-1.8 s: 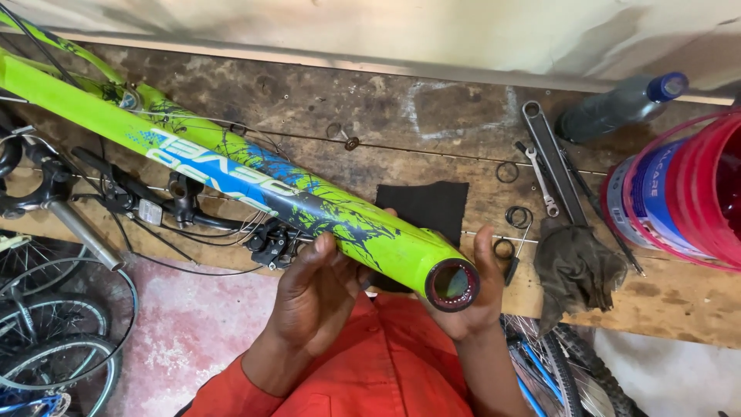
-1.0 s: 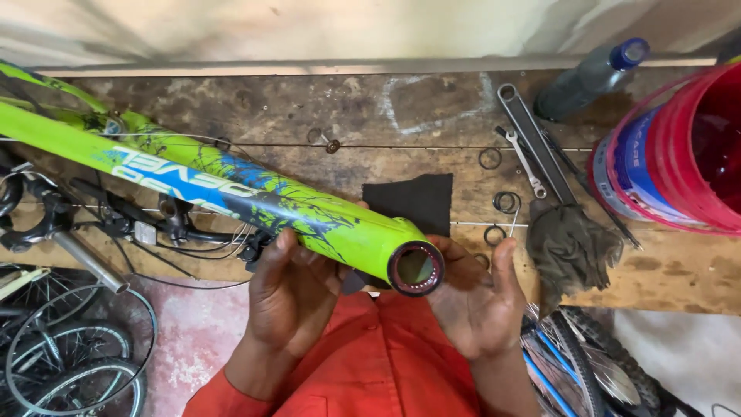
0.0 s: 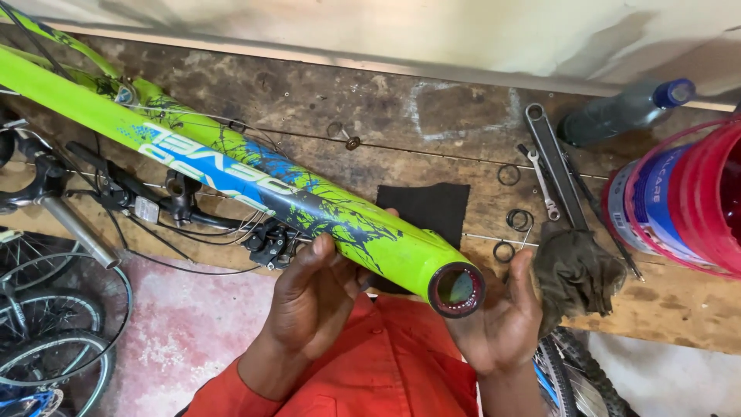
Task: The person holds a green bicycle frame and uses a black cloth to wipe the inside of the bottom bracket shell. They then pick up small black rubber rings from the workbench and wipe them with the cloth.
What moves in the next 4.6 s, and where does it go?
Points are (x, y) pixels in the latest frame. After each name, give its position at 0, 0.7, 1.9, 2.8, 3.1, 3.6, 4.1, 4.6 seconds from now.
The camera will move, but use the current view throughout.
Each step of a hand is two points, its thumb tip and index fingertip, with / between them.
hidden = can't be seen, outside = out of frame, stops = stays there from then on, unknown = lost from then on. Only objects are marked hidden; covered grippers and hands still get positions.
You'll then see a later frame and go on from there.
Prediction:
green bicycle frame: (150, 137) (155, 135) (190, 114) (255, 107) (259, 105) (264, 109) stops
black cloth: (426, 215) (426, 215) (426, 215) (426, 215) (426, 215) (420, 243) (421, 245) (390, 207)
left hand: (328, 238)/(364, 215) (326, 239)/(370, 214) (389, 173)/(407, 165) (432, 150)/(434, 143) (434, 150)/(437, 143) (409, 246)/(380, 191) (413, 244)/(402, 246) (400, 201)/(406, 183)
right hand: (530, 249)/(440, 240) (503, 244)/(417, 232) (525, 252)/(442, 248) (530, 261)/(450, 259) (541, 260)/(456, 258) (562, 253)/(463, 231) (519, 264)/(452, 228) (355, 291)/(383, 218)

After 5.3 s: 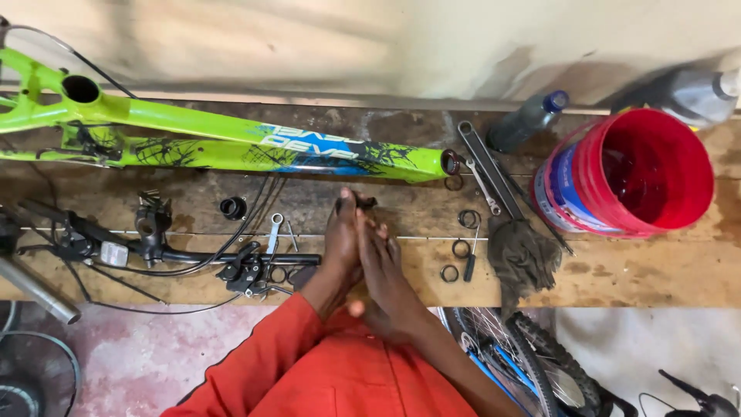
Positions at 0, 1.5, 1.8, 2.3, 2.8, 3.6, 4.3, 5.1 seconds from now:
black cloth: (361, 208) (393, 253) (394, 242) (392, 243) (382, 231) stops
thick black ring: (468, 218) (468, 218) (468, 218) (464, 218) (437, 240) (415, 256) (405, 263) (390, 261)
left hand: (347, 190)/(369, 199) (409, 232)/(397, 224) (418, 264)/(393, 211) (397, 257)/(393, 244) (440, 262)/(439, 221) (414, 254)/(425, 241) (404, 260)/(410, 246) (394, 251)/(391, 239)
right hand: (343, 322)/(363, 223) (437, 258)/(448, 283) (465, 252)/(474, 246) (463, 226)/(463, 223) (455, 247)/(450, 246) (425, 262)/(428, 246) (413, 268)/(417, 250) (439, 243)/(440, 248)

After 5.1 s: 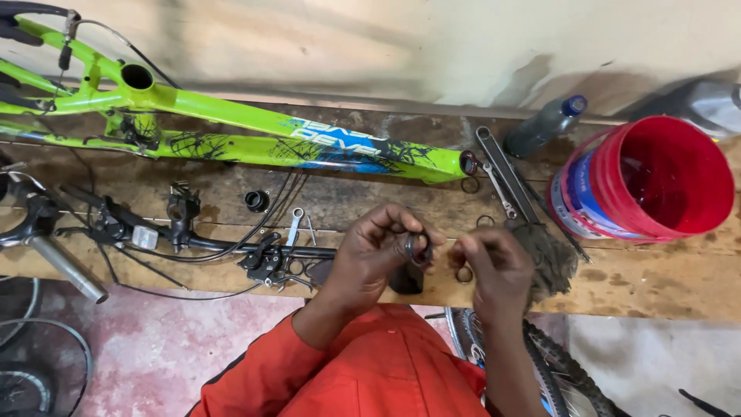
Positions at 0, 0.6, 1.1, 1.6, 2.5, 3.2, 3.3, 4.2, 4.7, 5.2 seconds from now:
black cloth: (406, 276) (426, 260) (445, 289) (415, 275) (384, 251) (374, 238) stops
thick black ring: (419, 247) (422, 250) (441, 256) hidden hidden (465, 215) (468, 213) (438, 221) (423, 224) (432, 228)
left hand: (423, 238)/(420, 228) (427, 236)/(426, 226) (434, 238)/(450, 241) (403, 222)/(411, 203) (383, 215)/(385, 209) (460, 224)/(456, 217) (463, 229)/(456, 222) (432, 236)/(437, 238) (438, 227)/(438, 229) (445, 233)/(445, 232)
right hand: (463, 237)/(464, 243) (436, 249)/(445, 253) (449, 270)/(456, 262) (411, 249)/(420, 245) (390, 241)/(387, 238) (460, 240)/(467, 220) (466, 236)/(474, 220) (485, 221)/(487, 205) (489, 222)/(486, 217) (486, 231)/(492, 222)

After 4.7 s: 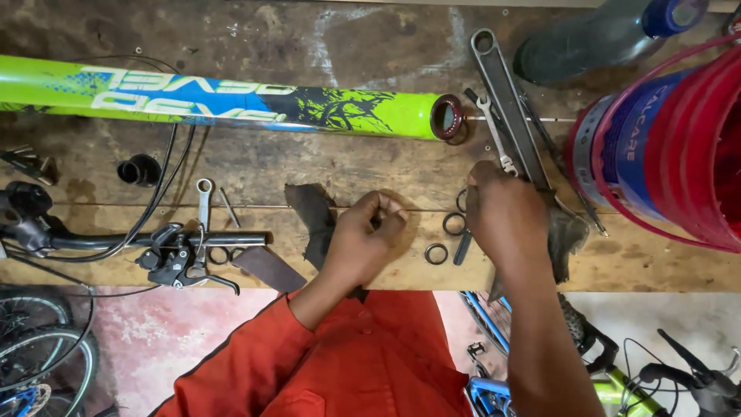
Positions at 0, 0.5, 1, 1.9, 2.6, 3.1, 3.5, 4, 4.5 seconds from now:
black cloth: (315, 222) (315, 222) (315, 222) (315, 222) (315, 222) (320, 240) (336, 232) (353, 257) (336, 283)
thick black ring: (377, 219) (391, 223) (403, 240) (406, 301) (379, 284) (281, 275) hidden hidden hidden
thin dark ring: (465, 200) (460, 204) (459, 225) (491, 278) (459, 265) (325, 236) (339, 240) hidden hidden
left hand: (403, 211)/(403, 212) (412, 221)/(413, 216) (449, 228)/(455, 235) (457, 275)/(462, 281) (430, 277)/(447, 280) (314, 246)/(320, 243) (324, 254)/(331, 256) (344, 273)/(346, 285) (349, 260)/(352, 247)
right hand: (476, 194)/(474, 184) (471, 208)/(482, 191) (481, 227)/(489, 217) (508, 271)/(526, 290) (476, 262)/(482, 277) (328, 248)/(338, 244) (362, 245)/(364, 235) (350, 268)/(351, 262) (363, 249)/(360, 252)

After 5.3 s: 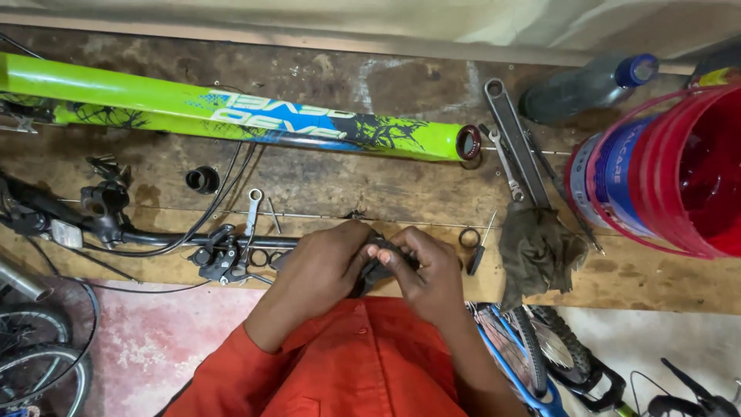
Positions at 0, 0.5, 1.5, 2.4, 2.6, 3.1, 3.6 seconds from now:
black cloth: (380, 266) (387, 246) (402, 255) (396, 259) (397, 258) (414, 245) (419, 258)
thin dark ring: hidden hidden hidden hidden hidden (391, 221) (409, 227)
left hand: (373, 249)/(366, 251) (381, 237)/(379, 233) (393, 247)/(386, 240) (384, 246)/(383, 242) (384, 233)/(385, 234) (383, 211)/(387, 212) (407, 227)/(402, 230)
right hand: (380, 251)/(387, 253) (399, 247)/(397, 252) (402, 250)/(411, 247) (397, 246)/(395, 228) (404, 239)/(404, 229) (440, 236)/(432, 228) (408, 239)/(412, 240)

